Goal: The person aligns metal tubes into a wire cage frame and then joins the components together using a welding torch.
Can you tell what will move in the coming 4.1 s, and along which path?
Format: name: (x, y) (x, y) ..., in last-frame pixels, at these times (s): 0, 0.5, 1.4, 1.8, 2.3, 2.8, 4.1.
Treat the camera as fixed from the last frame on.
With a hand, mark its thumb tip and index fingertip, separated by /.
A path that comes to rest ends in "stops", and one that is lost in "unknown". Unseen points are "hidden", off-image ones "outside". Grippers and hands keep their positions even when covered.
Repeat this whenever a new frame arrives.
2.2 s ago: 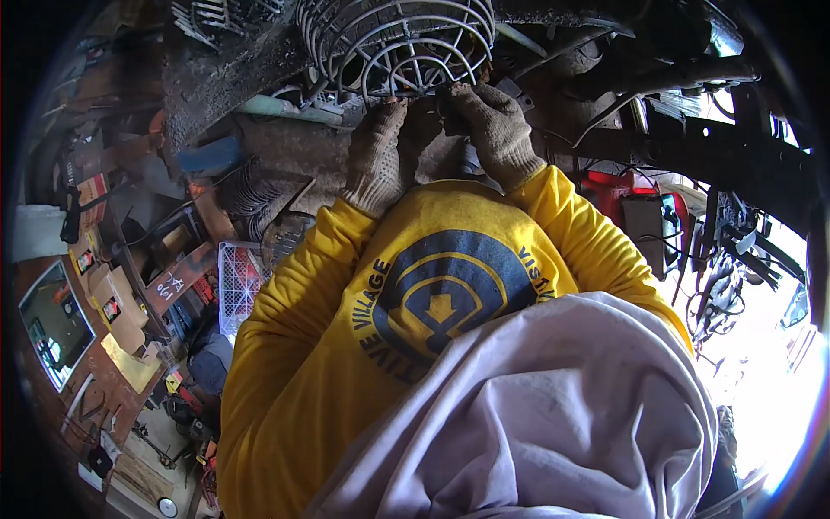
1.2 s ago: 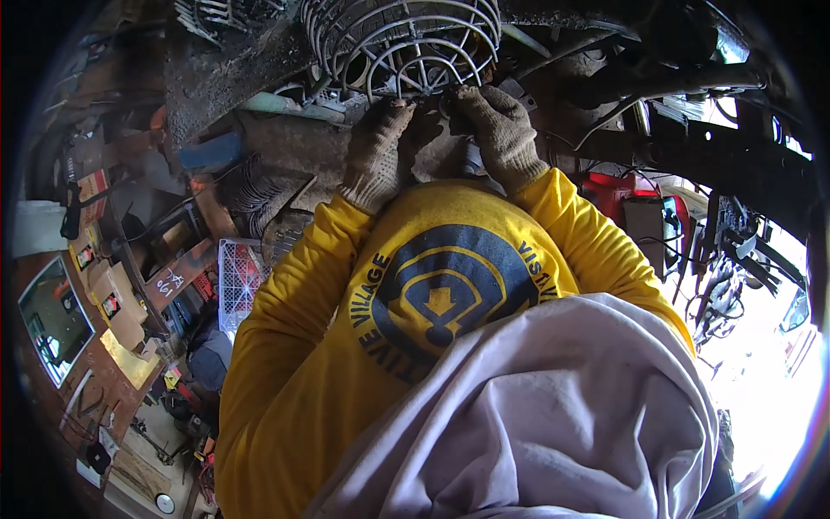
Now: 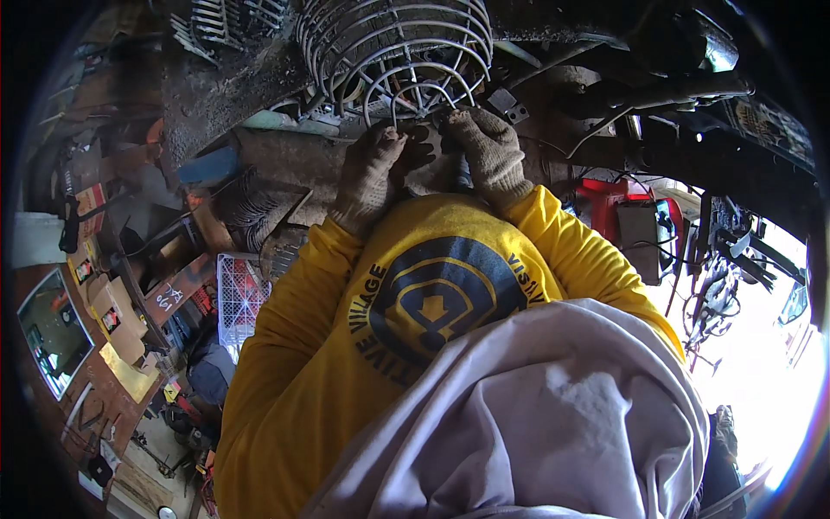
small curved metal rod: (421, 83) (422, 82) (428, 81) (417, 77) (409, 76) (412, 70) (410, 69)
left hand: (400, 144)/(409, 126) (393, 126)/(409, 125) (394, 124)/(407, 124) (393, 116)/(411, 118) (391, 119)/(406, 115) (390, 112)/(407, 111) (386, 110)/(396, 108)
right hand: (453, 119)/(443, 127) (454, 117)/(443, 125) (453, 111)/(446, 122) (449, 102)/(441, 114) (440, 99)/(434, 108) (447, 94)/(435, 102) (507, 149)/(499, 148)

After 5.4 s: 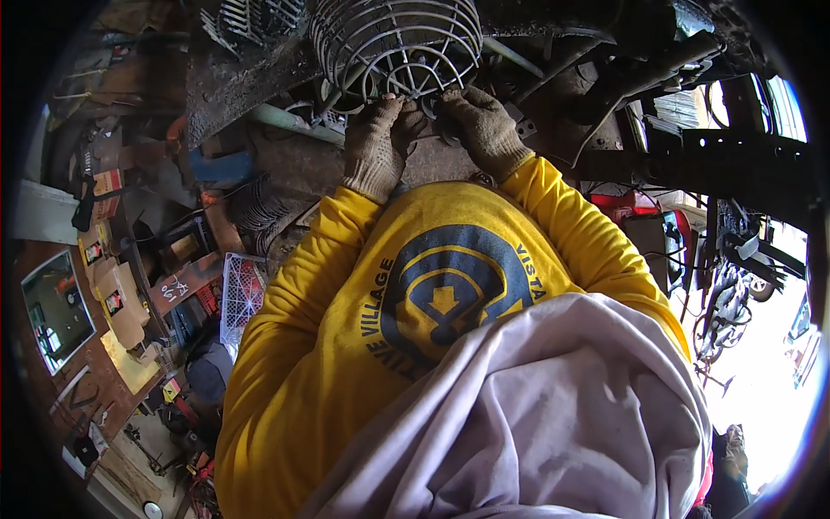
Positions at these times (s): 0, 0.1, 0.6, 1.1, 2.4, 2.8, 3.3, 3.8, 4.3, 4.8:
small curved metal rod: (414, 65) (413, 65) (414, 65) (414, 64) (413, 64) (402, 79) (410, 69) stops
welding torch (electrode holder): (669, 62) (669, 62) (669, 62) (669, 62) (669, 62) (669, 62) (669, 62) (674, 60) (719, 79) (629, 63)
left hand: (388, 98)/(402, 98) (390, 99)/(402, 99) (386, 103)/(397, 95) (394, 106)/(401, 102) (389, 104)/(396, 103) (396, 116)/(405, 119) (387, 106)/(397, 106) stops
right hand: (449, 97)/(436, 103) (450, 93)/(438, 104) (448, 93)/(438, 102) (450, 93)/(439, 102) (494, 124)/(483, 123) (554, 149)/(548, 146) (614, 84)/(632, 86) (616, 70)/(628, 77) (651, 73)/(653, 91) (601, 149)/(612, 121)

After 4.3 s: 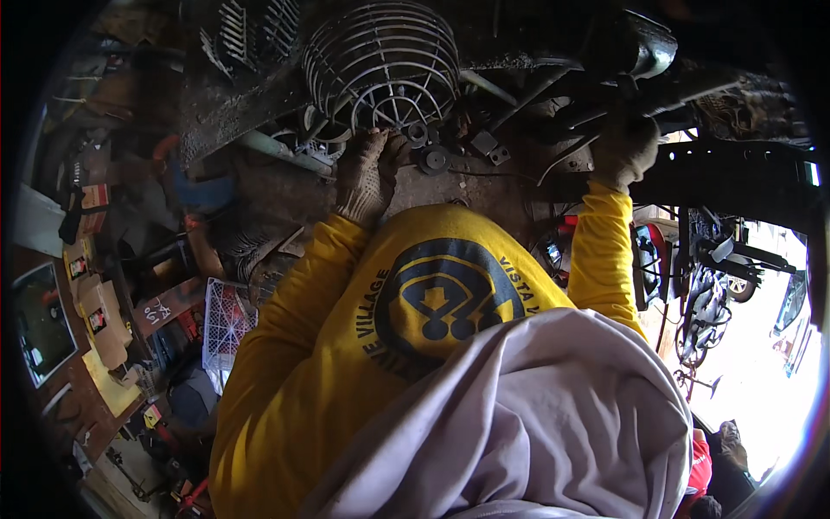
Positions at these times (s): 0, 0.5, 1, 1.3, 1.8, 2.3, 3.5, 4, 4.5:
welding torch (electrode holder): (677, 93) (594, 90) (519, 94) (519, 108) (482, 124) (471, 131) stops
left hand: (373, 133)/(384, 129) (375, 135)/(383, 132) (377, 134)/(378, 131) (380, 134)/(384, 130) (377, 135)/(388, 125) (379, 133)/(388, 124) (379, 136)/(388, 123) (394, 152)/(389, 125) (381, 135)/(388, 121)
right hand: (615, 95)/(617, 111) (568, 170)/(578, 144) (532, 182)/(529, 154) (531, 173)/(522, 145) (505, 168)/(504, 133) (497, 169)/(494, 136) (491, 171)/(492, 136) (492, 176)/(492, 135) (487, 172)/(493, 134)

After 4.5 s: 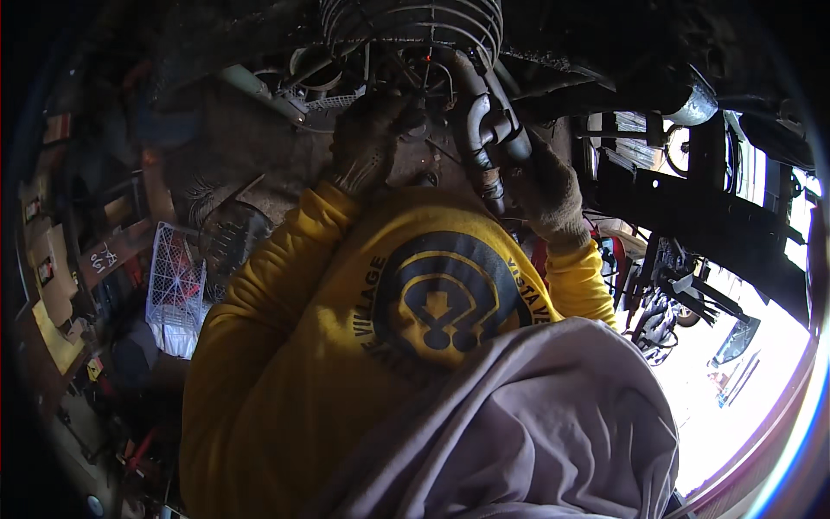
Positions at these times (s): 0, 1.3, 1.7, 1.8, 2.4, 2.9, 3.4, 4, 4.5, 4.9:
left hand: (394, 97)/(404, 83) (391, 93)/(402, 84) (393, 118)/(392, 109) (401, 104)/(407, 103) (408, 102)/(411, 101) (407, 101)/(410, 102) (410, 105)/(410, 100) (417, 111)/(417, 103) (412, 105)/(413, 100) (407, 103)/(409, 99)

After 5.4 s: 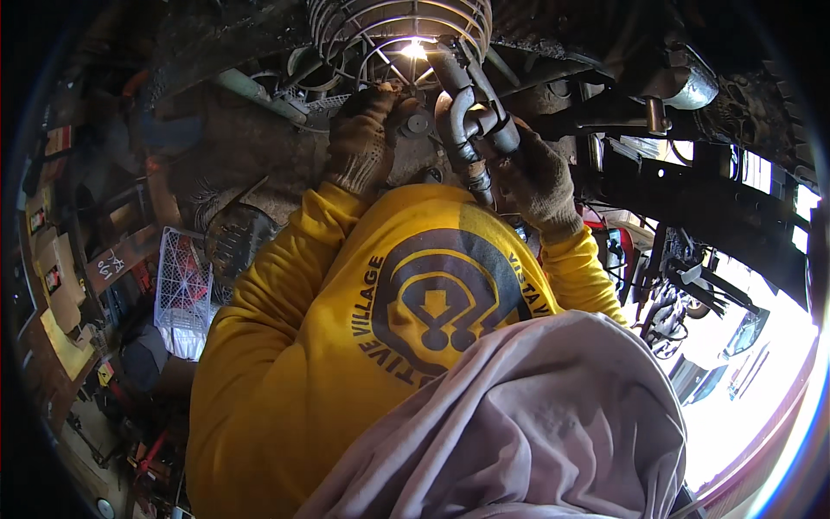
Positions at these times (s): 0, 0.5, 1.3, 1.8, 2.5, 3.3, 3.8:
left hand: (399, 112)/(393, 97) (391, 114)/(391, 92) (399, 96)/(408, 98) (394, 97)/(401, 91) (387, 128)/(386, 103) (399, 100)/(404, 94) (399, 98)/(406, 89)

